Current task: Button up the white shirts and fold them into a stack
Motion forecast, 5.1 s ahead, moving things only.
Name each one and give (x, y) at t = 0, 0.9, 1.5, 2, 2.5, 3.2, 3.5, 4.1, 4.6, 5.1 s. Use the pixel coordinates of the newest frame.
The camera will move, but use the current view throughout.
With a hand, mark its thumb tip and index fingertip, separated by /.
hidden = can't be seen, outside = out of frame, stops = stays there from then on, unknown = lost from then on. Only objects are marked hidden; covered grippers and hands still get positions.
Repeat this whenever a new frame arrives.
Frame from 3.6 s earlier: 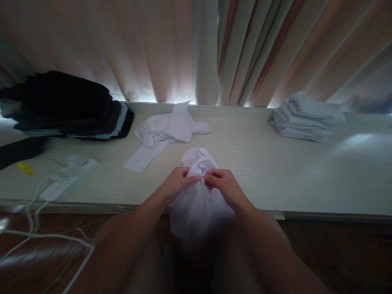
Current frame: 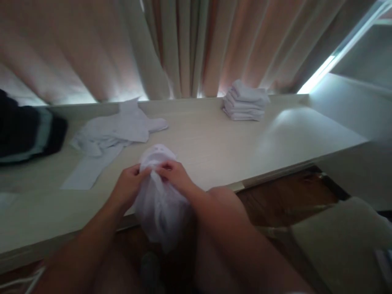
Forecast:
white button-up shirt: (161, 198) (157, 198) (156, 196) (157, 200) (153, 198) stops
left hand: (154, 167)/(155, 173) (150, 172)/(142, 172) (137, 160)/(142, 166) unknown
right hand: (154, 170)/(156, 175) (164, 148)/(168, 152) (169, 138)/(168, 143) (179, 187)/(184, 188) (156, 165)/(157, 167) (156, 170)/(154, 169) (157, 171)/(153, 168) (158, 172)/(152, 170) (156, 174)/(151, 174) (153, 176)/(149, 176)

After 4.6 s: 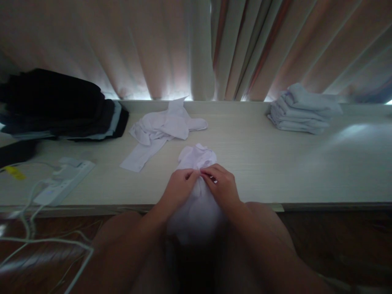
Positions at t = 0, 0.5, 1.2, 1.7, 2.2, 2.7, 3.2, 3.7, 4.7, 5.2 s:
left hand: (199, 171)/(201, 182) (196, 175)/(196, 185) (201, 170)/(201, 180) (197, 169)/(194, 174) (192, 165)/(189, 171) (188, 151)/(189, 155) (193, 178)/(190, 183) (193, 177)/(194, 177) (195, 183)/(194, 181) (198, 182)/(197, 183)
right hand: (202, 175)/(197, 174) (199, 177)/(196, 175) (203, 172)/(203, 171) (200, 173)/(199, 180) (200, 173)/(203, 179) (214, 166)/(210, 168) (213, 164)/(214, 166) (203, 172)/(208, 178) (203, 175)/(203, 178) (201, 178)/(199, 180)

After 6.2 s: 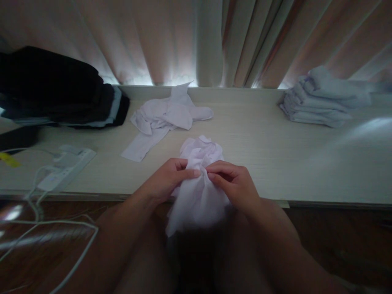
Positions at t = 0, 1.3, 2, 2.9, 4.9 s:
white button-up shirt: (199, 191) (197, 196) (198, 196) (199, 212) outside
left hand: (203, 174)/(201, 176) (199, 171)/(191, 183) (199, 195)/(187, 191) (179, 171)/(181, 172) (138, 225)/(147, 186)
right hand: (209, 175)/(203, 174) (200, 172)/(197, 172) (199, 192)/(201, 190) unknown

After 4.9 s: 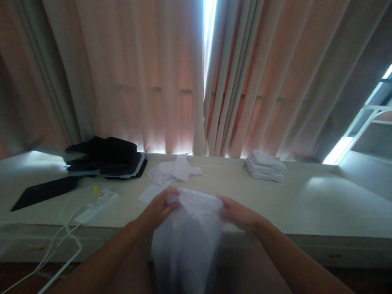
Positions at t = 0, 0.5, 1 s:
white button-up shirt: (187, 237) (190, 233) (203, 233)
left hand: (176, 202)/(178, 193) (173, 210)/(175, 194) (171, 211)/(167, 209)
right hand: (218, 217)/(208, 208) (220, 202)/(219, 205) (244, 217)/(248, 212)

